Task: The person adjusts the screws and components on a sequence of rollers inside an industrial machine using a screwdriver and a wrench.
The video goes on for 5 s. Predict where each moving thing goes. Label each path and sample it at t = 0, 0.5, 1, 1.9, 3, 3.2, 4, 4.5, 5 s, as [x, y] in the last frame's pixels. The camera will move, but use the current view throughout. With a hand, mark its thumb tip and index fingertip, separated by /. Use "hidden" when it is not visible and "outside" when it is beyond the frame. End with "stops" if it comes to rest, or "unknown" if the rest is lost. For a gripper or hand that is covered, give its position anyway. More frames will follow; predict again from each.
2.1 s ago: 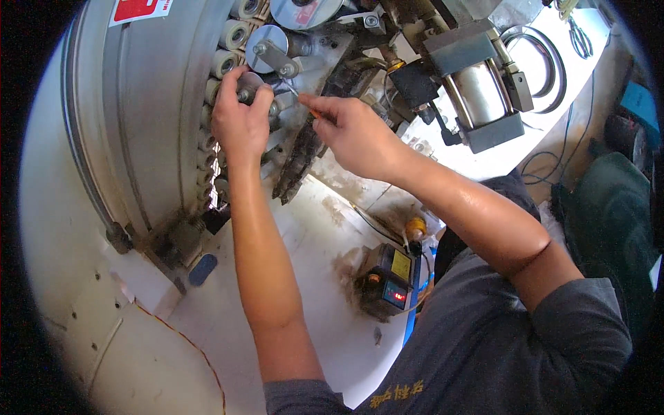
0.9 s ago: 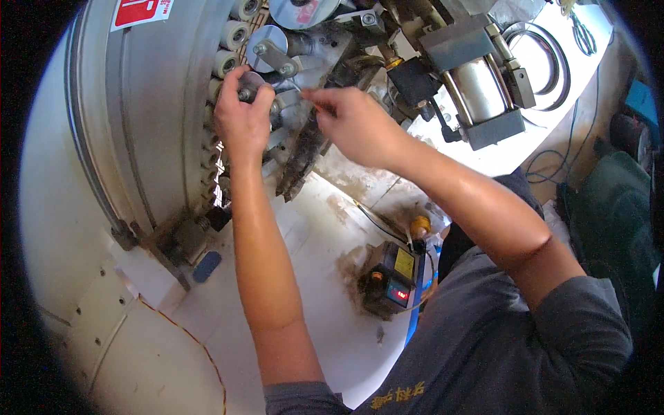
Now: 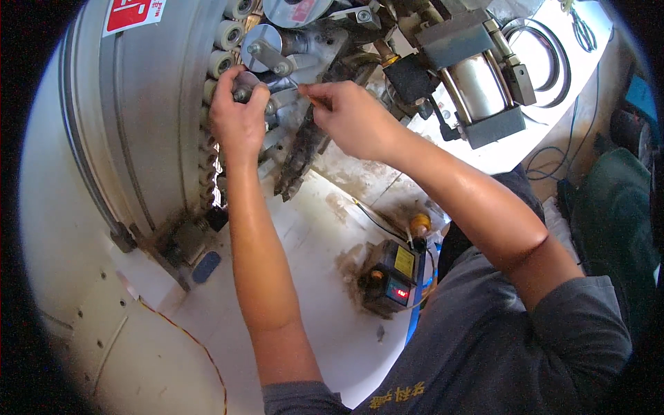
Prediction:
screwdriver with green and orange handle: [314, 102] [312, 103] [323, 115] [309, 109] [311, 116] [312, 119] [312, 109] [309, 96] [311, 104]
right hand: [317, 113]/[305, 92] [317, 113]/[303, 92] [329, 119]/[314, 105] [309, 109]/[299, 97] [296, 113]/[285, 114] [301, 112]/[294, 120] [313, 119]/[301, 102] [311, 105]/[300, 92] [319, 110]/[304, 99]

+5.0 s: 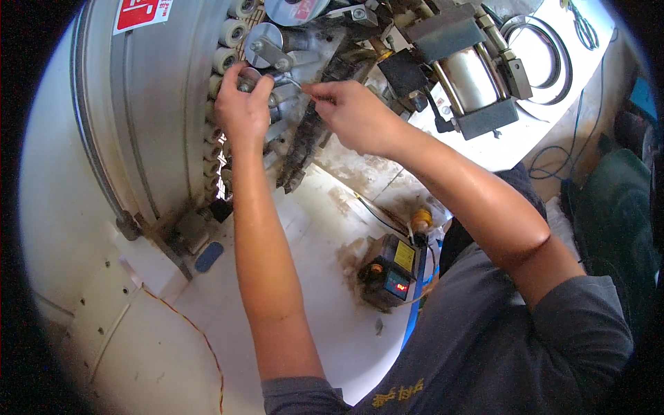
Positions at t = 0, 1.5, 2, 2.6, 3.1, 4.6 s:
screwdriver with green and orange handle: [312, 98] [303, 110] [307, 108] [315, 101] [312, 89] [316, 90]
right hand: [319, 104]/[306, 94] [290, 99]/[288, 108] [296, 99]/[291, 106] [316, 109]/[305, 92] [311, 97]/[300, 83] [315, 96]/[310, 84]

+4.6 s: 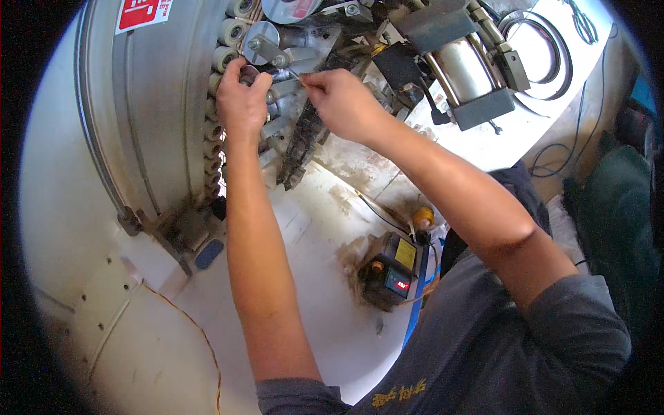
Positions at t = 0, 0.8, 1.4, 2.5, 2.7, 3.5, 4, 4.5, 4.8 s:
screwdriver with green and orange handle: [309, 89] [306, 94] [301, 101] [304, 90] [294, 98] [298, 91] stops
left hand: [262, 76]/[245, 63] [256, 77]/[240, 66] [248, 73]/[244, 65] stops
right hand: [309, 94]/[304, 84] [301, 107]/[296, 96] [295, 99]/[287, 85] [296, 100]/[287, 83] [297, 107]/[284, 95] [301, 105]/[289, 88] [303, 104]/[288, 83] [300, 108]/[285, 91] [304, 104]/[290, 95]

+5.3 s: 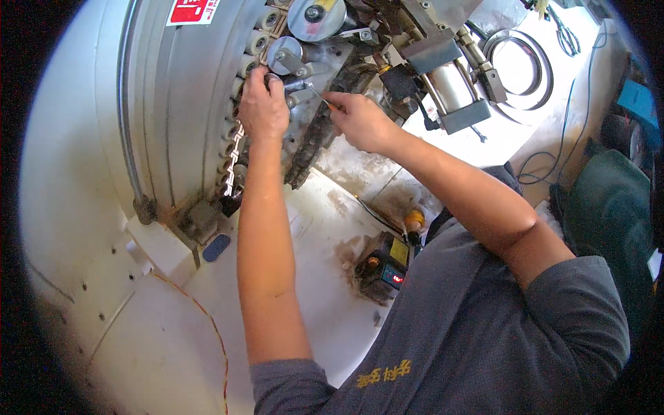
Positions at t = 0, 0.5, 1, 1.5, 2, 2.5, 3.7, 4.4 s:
screwdriver with green and orange handle: [332, 107] [321, 96] [321, 100] [377, 161] [462, 177] [462, 184] [330, 107] [323, 103]
left hand: [274, 77]/[265, 69] [270, 79]/[264, 74] [268, 80]/[263, 74] [291, 84]/[268, 75] [290, 82]/[261, 72] [288, 83]/[260, 72] [279, 80]/[261, 74] [279, 79]/[261, 76]
right hand: [333, 110]/[327, 96] [325, 103]/[317, 91] [326, 103]/[316, 92] [384, 169]/[370, 148] [466, 187]/[454, 166] [469, 199]/[457, 177] [339, 114]/[330, 106] [328, 107]/[323, 98]

